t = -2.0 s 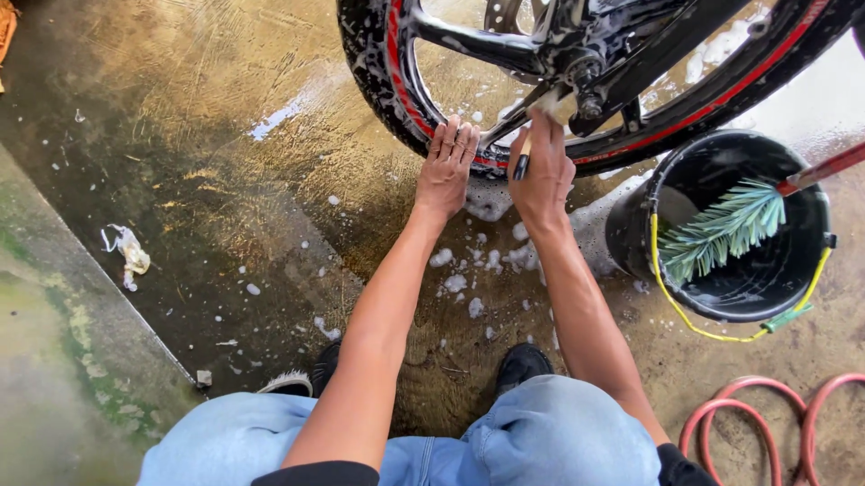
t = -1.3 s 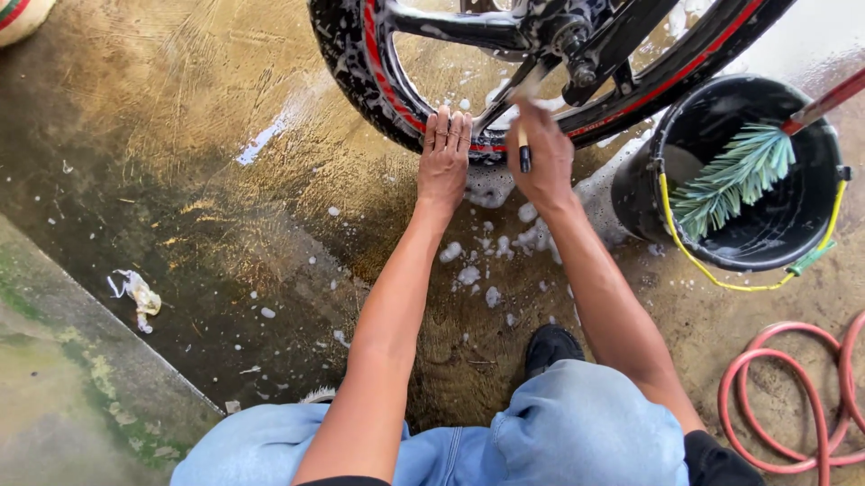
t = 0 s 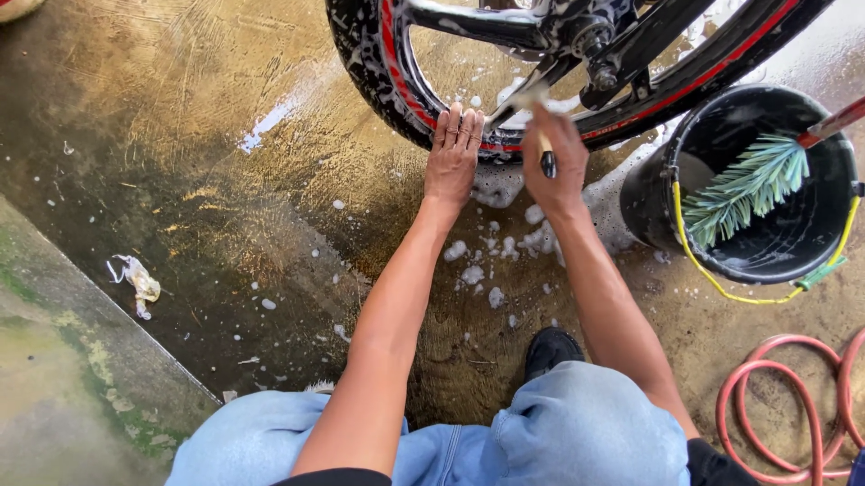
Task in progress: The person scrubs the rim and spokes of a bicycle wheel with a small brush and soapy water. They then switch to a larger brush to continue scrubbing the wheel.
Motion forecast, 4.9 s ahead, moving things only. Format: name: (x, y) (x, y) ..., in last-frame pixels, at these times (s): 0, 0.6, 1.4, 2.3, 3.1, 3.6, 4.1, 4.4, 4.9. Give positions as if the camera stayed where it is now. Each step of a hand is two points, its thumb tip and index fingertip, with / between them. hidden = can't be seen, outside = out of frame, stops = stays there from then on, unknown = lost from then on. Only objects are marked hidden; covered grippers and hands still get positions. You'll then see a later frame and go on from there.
small wooden-handled paintbrush: (541, 134) (526, 141) (546, 104) (537, 111) (535, 120) (528, 118) (502, 96) (510, 89) (547, 129)
left hand: (454, 155)/(478, 119) (457, 152)/(479, 117) (458, 146)/(478, 114) (456, 156)/(478, 116) (455, 150)/(480, 118) (447, 156)/(454, 109) (447, 160)/(458, 111) (446, 160)/(457, 112) (441, 141)/(460, 112)
right hand: (535, 130)/(533, 99) (520, 134)/(513, 110) (536, 99)/(543, 80) (533, 102)/(529, 78) (526, 116)/(521, 91) (530, 111)/(527, 76) (498, 111)/(504, 98) (507, 126)/(507, 99) (541, 125)/(540, 95)

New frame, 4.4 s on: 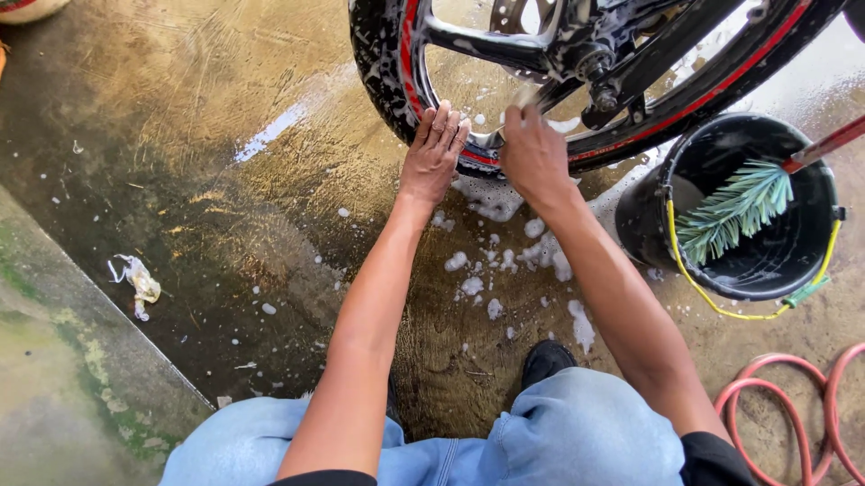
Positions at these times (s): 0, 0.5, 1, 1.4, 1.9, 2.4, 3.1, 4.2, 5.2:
small wooden-handled paintbrush: (516, 108) (552, 147) (527, 155) (521, 159) (508, 165) (515, 159) (520, 160) (506, 166) (516, 166)
left hand: (451, 174)/(463, 129) (447, 156)/(466, 129) (445, 151)/(466, 125) (444, 152)/(466, 125) stops
right hand: (513, 143)/(513, 117) (546, 142)/(547, 114) (521, 153)/(516, 134) (508, 161)/(507, 145) (503, 170)/(500, 148) (502, 162)/(500, 147) (512, 150)/(515, 129) (501, 171)/(491, 151) (511, 174)/(505, 153)

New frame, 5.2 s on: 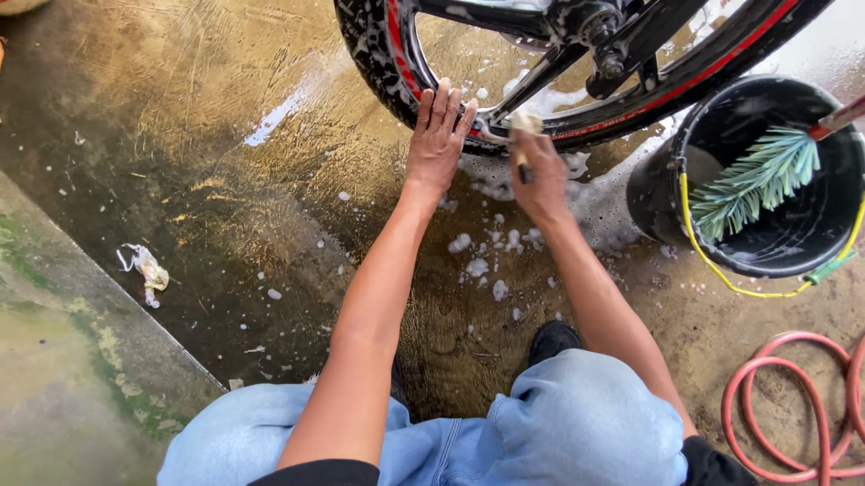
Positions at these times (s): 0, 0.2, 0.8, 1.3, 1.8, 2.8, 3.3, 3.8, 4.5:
small wooden-handled paintbrush: (523, 146) (520, 138) (508, 141) (480, 140) (499, 138) (535, 144) (502, 143) (496, 145) (453, 134)
black wheel with red stripe: (595, 27) (592, 27) (587, 26) (581, 25) (581, 22) (575, 28) stops
left hand: (441, 134)/(474, 103) (440, 136)/(474, 103) (450, 135)/(472, 103) (400, 131)/(418, 85) (408, 127)/(430, 90) (453, 136)/(443, 124) (440, 106)/(378, 104) (439, 105)/(373, 102) (394, 29)/outside
right hand: (518, 155)/(511, 132) (499, 136)/(500, 118) (485, 140)/(485, 118) (463, 139)/(464, 119) (492, 141)/(493, 124) (529, 143)/(525, 128) (493, 144)/(493, 127) (493, 142)/(483, 128) (440, 133)/(434, 105)

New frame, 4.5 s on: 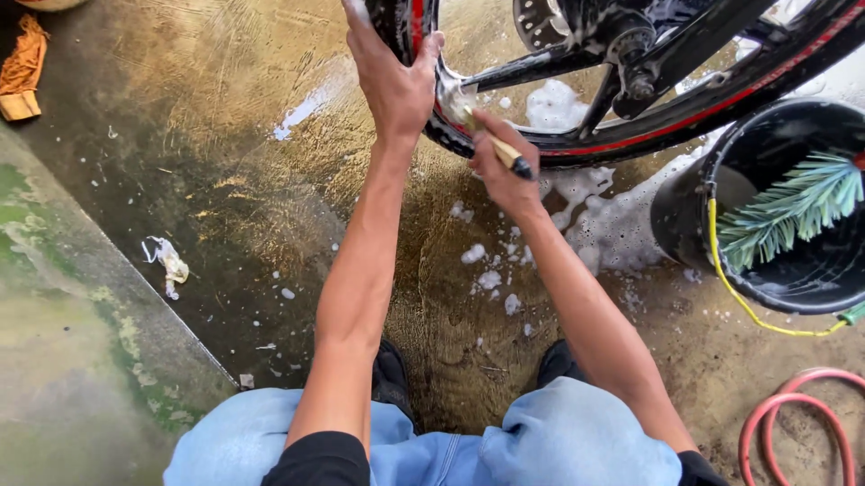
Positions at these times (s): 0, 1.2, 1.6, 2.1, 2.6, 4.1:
small wooden-handled paintbrush: (491, 139) (536, 129) (533, 124) (533, 135) (522, 140) (502, 168)
left hand: (439, 32)/outside (436, 102)/(468, 68) (442, 106)/(472, 72) (445, 113)/(469, 75) stops
right hand: (478, 137)/(474, 109) (526, 134)/(523, 116) (518, 120)/(514, 102) (516, 132)/(516, 114) (504, 140)/(501, 121) (487, 162)/(485, 146)

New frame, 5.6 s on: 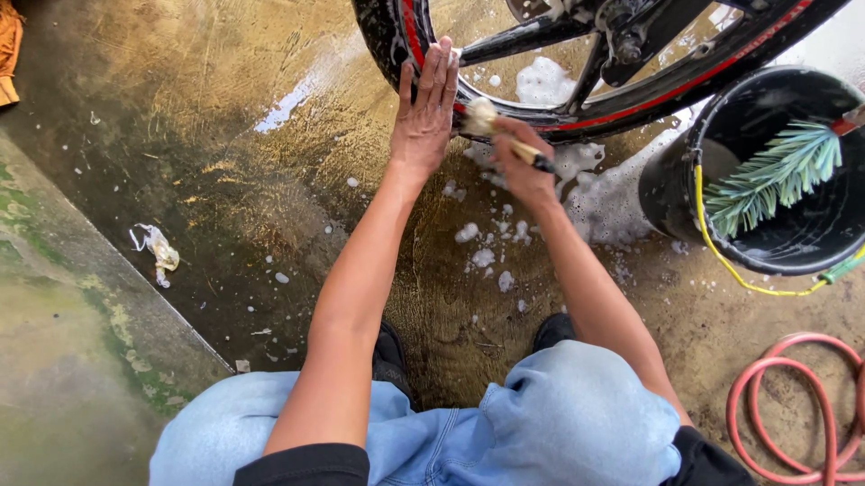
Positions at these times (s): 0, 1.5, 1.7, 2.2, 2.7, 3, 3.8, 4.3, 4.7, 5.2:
small wooden-handled paintbrush: (510, 140) (505, 135) (566, 132) (567, 124) (551, 142) (514, 142) (520, 139) (534, 132) (535, 130) (527, 148)
black wheel with red stripe: (616, 20) (608, 11) (609, 7) (599, 16) (601, 18) (605, 24) (603, 10) (598, 9) (589, 3) (589, 3)
left hand: (422, 105)/(455, 58) (439, 131)/(469, 88) (443, 140)/(474, 96) (448, 149)/(487, 114) (457, 157)/(486, 117) (456, 139)/(467, 112) (456, 147)/(468, 112) (469, 147)/(480, 112) (496, 147)/(510, 129) (501, 154)/(509, 143)
right hand: (494, 140)/(491, 121) (492, 141)/(492, 120) (561, 129)/(564, 119) (570, 114)/(568, 96) (554, 135)/(550, 119) (507, 138)/(499, 120) (520, 134)/(517, 123) (528, 127)/(529, 117) (534, 127)/(534, 132) (536, 155)/(545, 151)

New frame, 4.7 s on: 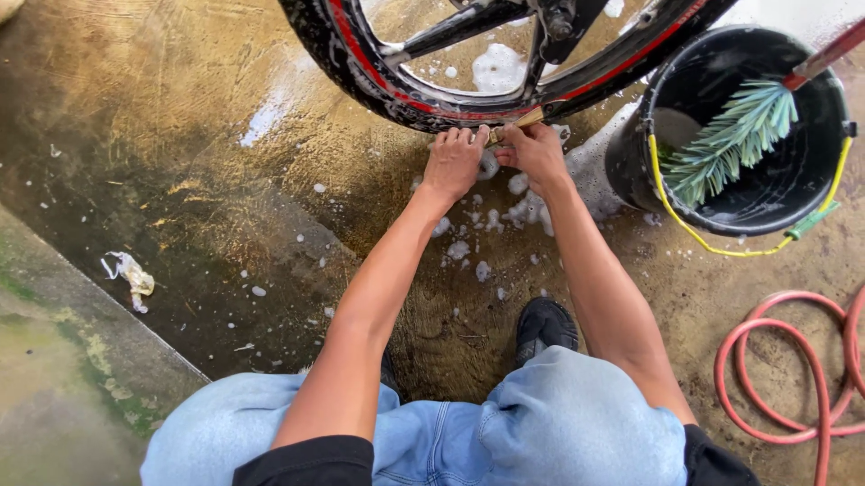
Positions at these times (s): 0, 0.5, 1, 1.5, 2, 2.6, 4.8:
small wooden-handled paintbrush: (514, 127) (510, 144) (483, 165) stops
black wheel with red stripe: (541, 11) (541, 11) (541, 11) (541, 11) (541, 11) (541, 11) outside
green wash cloth: hidden (664, 144) (664, 144) (677, 142) (689, 140) (696, 95) outside
left hand: (473, 149)/(485, 129) (479, 154)/(486, 143) (567, 143)/(582, 119) (643, 143)/(640, 137) (654, 133)/(693, 91) (669, 99)/(659, 64) outside
right hand: (506, 125)/(508, 130) (512, 153)/(522, 147) (685, 109)/(685, 102) (622, 180)/(620, 175) (680, 121)/(664, 141) (732, 54)/(688, 58) outside

